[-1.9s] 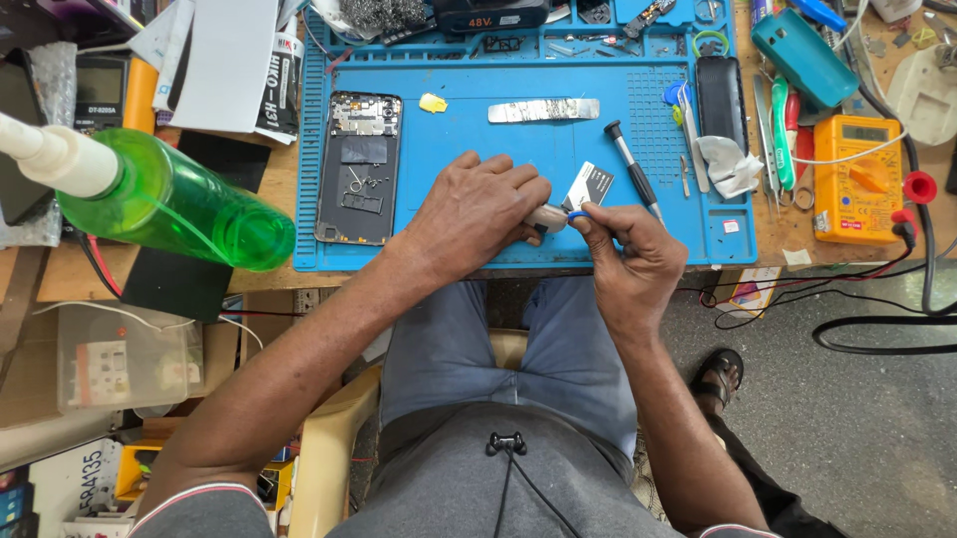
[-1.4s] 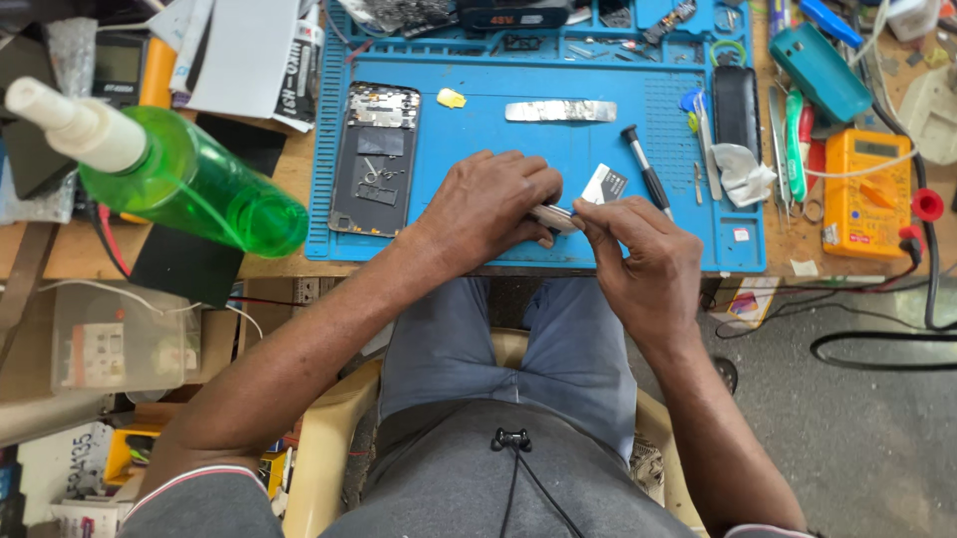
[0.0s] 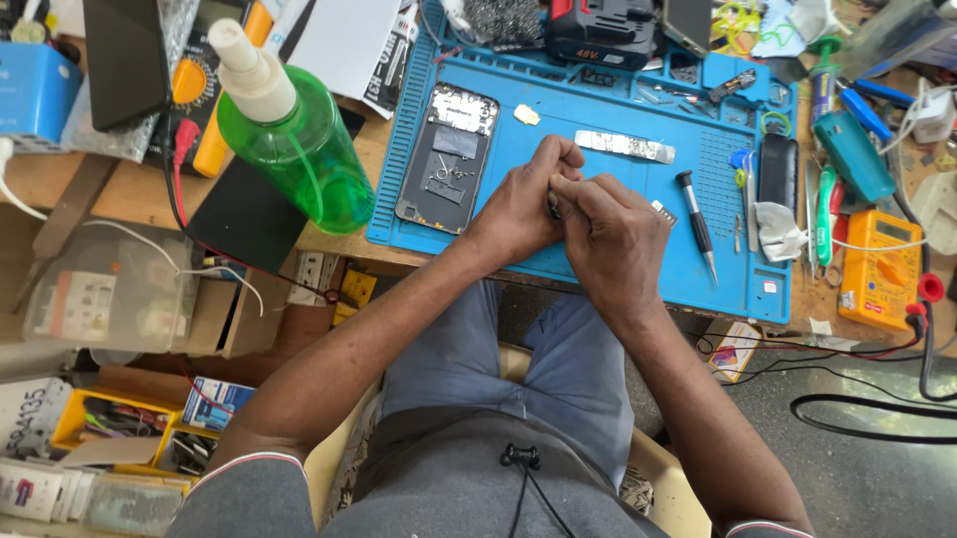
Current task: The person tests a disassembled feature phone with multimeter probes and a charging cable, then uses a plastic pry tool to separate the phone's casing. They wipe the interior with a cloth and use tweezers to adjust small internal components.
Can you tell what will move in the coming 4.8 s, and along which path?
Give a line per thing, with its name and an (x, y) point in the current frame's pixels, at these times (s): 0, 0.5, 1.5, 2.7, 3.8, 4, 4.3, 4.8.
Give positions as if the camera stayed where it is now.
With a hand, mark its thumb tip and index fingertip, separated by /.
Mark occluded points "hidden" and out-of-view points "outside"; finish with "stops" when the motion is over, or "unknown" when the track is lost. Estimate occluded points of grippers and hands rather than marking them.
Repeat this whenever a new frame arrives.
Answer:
feature phone body: (558, 197) (584, 212) (607, 221) (605, 212) (573, 180) (568, 166) (585, 183) (589, 200)
black phone front cover with keypad: hidden hidden (618, 217) (613, 204) (587, 179) (578, 174) hidden hidden
blue plastic pry pick: hidden (605, 189) (628, 232) (661, 228) (626, 207) (626, 207) (626, 208) (654, 191)
left hand: (587, 207)/(574, 159) (572, 203)/(566, 174) (620, 242)/(619, 178) (605, 213)/(599, 130) (579, 192)/(571, 113) (573, 194)/(567, 110) (585, 215)/(594, 137) (589, 232)/(610, 163)
right hand: (563, 191)/(562, 176) (600, 193)/(613, 174) (624, 235)/(637, 237) (658, 234)/(681, 215) (644, 226)/(665, 188) (663, 224)/(669, 202) (614, 226)/(634, 204) (651, 197)/(658, 179)

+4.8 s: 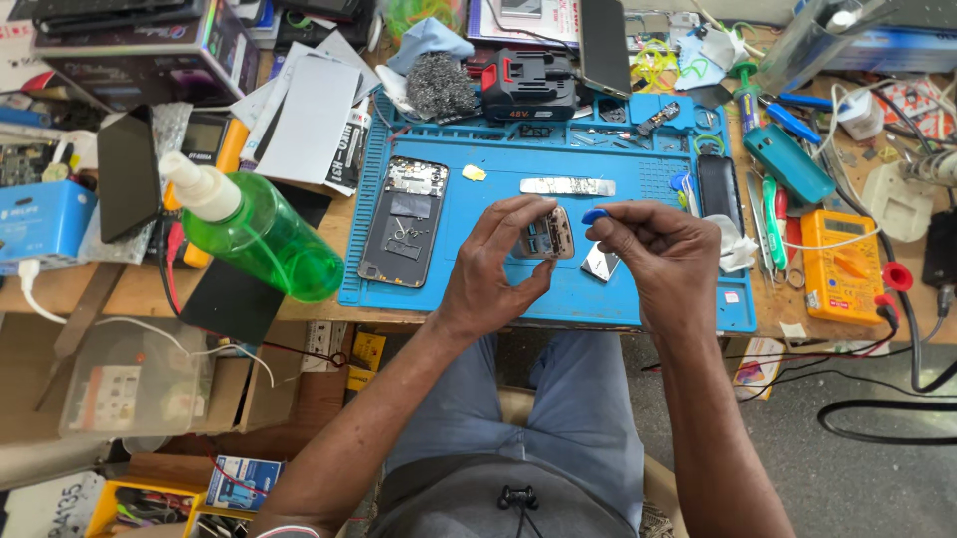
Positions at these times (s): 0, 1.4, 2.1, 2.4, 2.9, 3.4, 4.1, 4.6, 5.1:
feature phone body: (541, 235) (565, 251) (570, 251) (577, 227) (563, 224) stops
blue plastic pry pick: (594, 217) (594, 229) (600, 251) (593, 253) (636, 232) (614, 234) (597, 236) stops
left hand: (550, 262)/(549, 201) (544, 258)/(575, 228) (548, 258)/(580, 230) (557, 246)/(585, 210) (567, 251)/(579, 190) (571, 249)/(570, 186) (575, 245)/(565, 186) stops
right hand: (597, 222)/(600, 207) (598, 237)/(599, 218) (598, 255)/(603, 242) (591, 254)/(591, 239) (633, 237)/(640, 223) (612, 250)/(619, 230) (592, 245)/(603, 234) (592, 249)/(603, 246) (592, 246)/(603, 247)

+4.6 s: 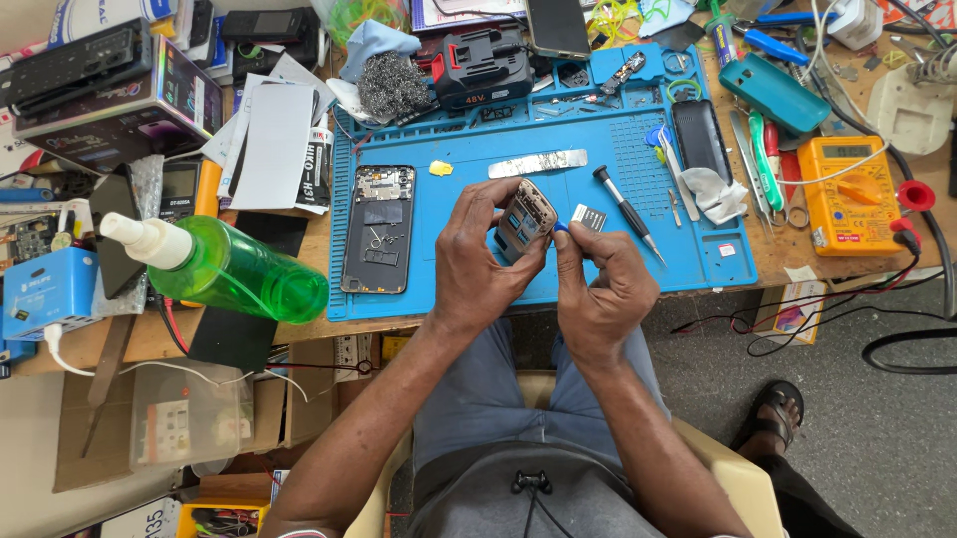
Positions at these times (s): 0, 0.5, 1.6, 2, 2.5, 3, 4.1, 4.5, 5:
feature phone body: (523, 221) (522, 222) (529, 220) (538, 227) (540, 231) (548, 226) (492, 187) (503, 195) (518, 218)
black phone front cover with keypad: hidden hidden hidden hidden hidden hidden (501, 181) (613, 132) (606, 127)
blue plastic pry pick: (559, 227) (557, 227) (590, 208) (586, 216) (561, 210) hidden hidden hidden hidden
left hand: (547, 235)/(521, 183) (548, 236)/(518, 186) (543, 241)/(519, 189) (543, 254)/(522, 201) (540, 257)/(529, 207) (541, 254)/(535, 201) (465, 202)/(468, 162) (455, 203)/(459, 162) (448, 204)/(451, 197)
right hand: (558, 237)/(568, 232) (557, 235)/(567, 233) (588, 220)/(589, 206) (588, 224)/(588, 206) (562, 209)/(569, 195) (563, 213)/(564, 199) (512, 243)/(524, 187) (609, 175)/(628, 131) (531, 236)/(536, 196)

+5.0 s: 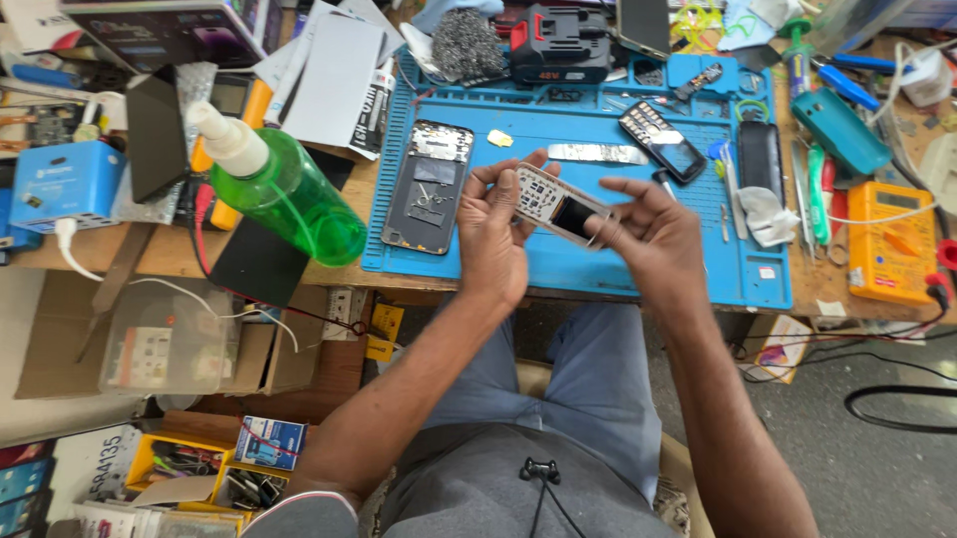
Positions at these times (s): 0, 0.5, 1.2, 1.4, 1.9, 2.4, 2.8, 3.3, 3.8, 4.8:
feature phone body: (556, 206) (582, 214) (586, 194) (583, 199) (581, 214) (582, 206) (575, 219) (568, 226) stops
green and white toothbrush: (818, 194) (818, 194) (818, 194) (818, 194) (818, 194) (818, 194) (860, 132) (865, 154) (696, 206) (311, 248)
left hand: (515, 177)/(517, 171) (572, 242)/(577, 200) (565, 235)/(575, 189) (552, 235)/(570, 189) (560, 226)/(573, 198) (585, 232)/(583, 141) (583, 248)/(619, 182) (561, 262)/(566, 199) (242, 251)/(35, 156) (280, 203)/(145, 131)
right hand: (590, 226)/(601, 186) (600, 204)/(622, 156) (589, 248)/(592, 238) (586, 252)/(590, 239) (614, 197)/(629, 165) (637, 215)/(632, 192) (843, 169)/(850, 153) (866, 178)/(889, 135) (646, 203)/(658, 133) (253, 291)/(245, 189)

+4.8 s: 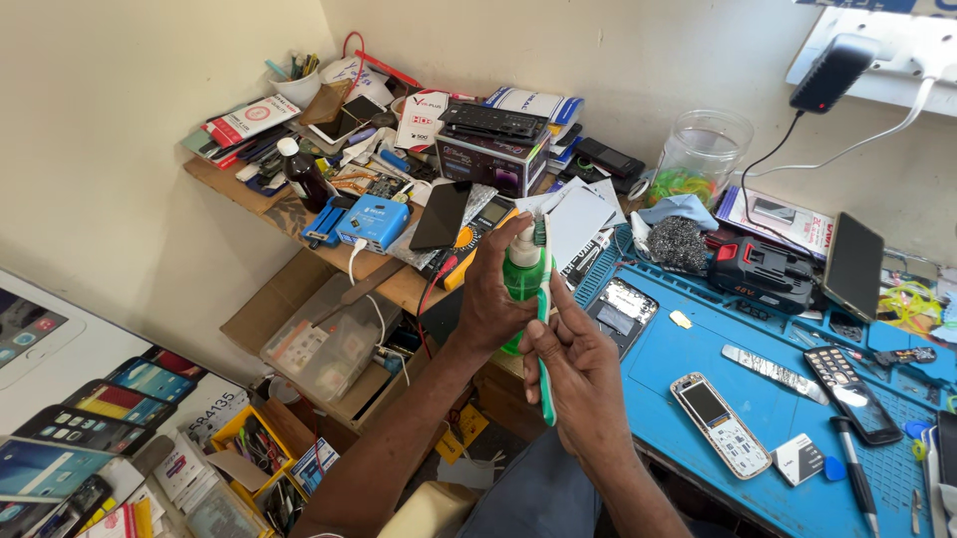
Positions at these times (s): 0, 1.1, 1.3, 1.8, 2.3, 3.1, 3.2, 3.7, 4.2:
green and white toothbrush: (543, 321) (718, 522) outside (729, 481) (739, 466) (721, 445) (712, 450) (736, 441) (718, 446)
left hand: (558, 285)/(522, 220) (700, 416)/(758, 373) (723, 439)/(776, 413) (743, 436)/(775, 405) (738, 432)/(768, 401) stops
right hand: (534, 326)/(550, 269) (753, 522)/(753, 487) outside/(819, 527) (777, 494)/(801, 460) (788, 482)/(807, 447) (756, 464)/(778, 424) (764, 467)/(783, 424) (774, 470)/(789, 427) (782, 463)/(800, 417)

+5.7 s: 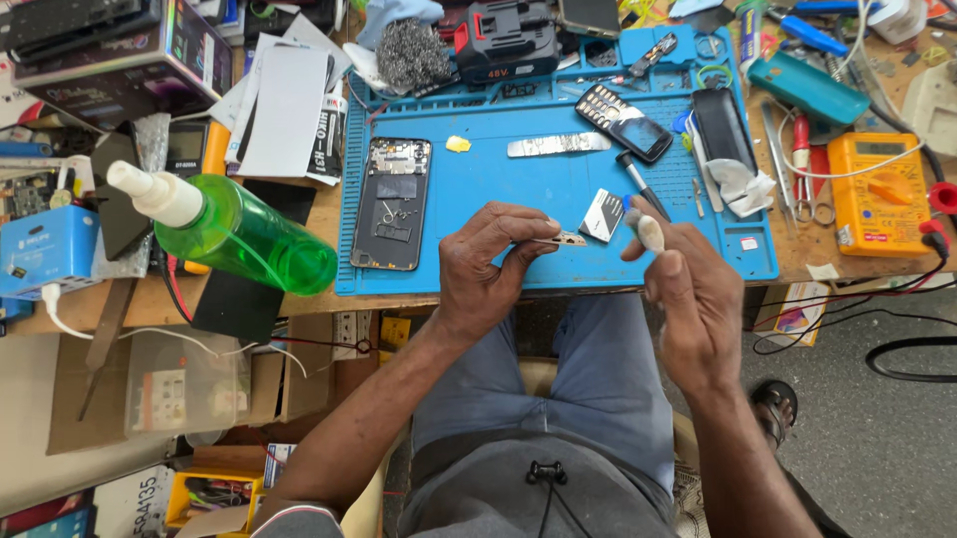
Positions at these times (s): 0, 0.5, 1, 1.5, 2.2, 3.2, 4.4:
feature phone body: (556, 239) (557, 247) (551, 251) (550, 234) (544, 185) (569, 211) (558, 235)
green and white toothbrush: (655, 247) (615, 268) (574, 264) (572, 248) (779, 84) (754, 119) (754, 119)
long metal tweezers: (778, 161) (778, 161) (778, 161) hidden hidden (801, 195) (707, 277)
left hand: (553, 242)/(553, 226) (561, 264)/(547, 254) (563, 265)/(546, 260) (555, 253)/(540, 244) (546, 202)/(526, 198) (565, 225)/(555, 218) (556, 241)/(545, 236)
right hand: (649, 252)/(632, 215) (609, 291)/(621, 240) (576, 294)/(581, 244) (567, 297)/(572, 240) (810, 165)/(811, 149) (790, 238)/(808, 219) (627, 256)/(620, 242)

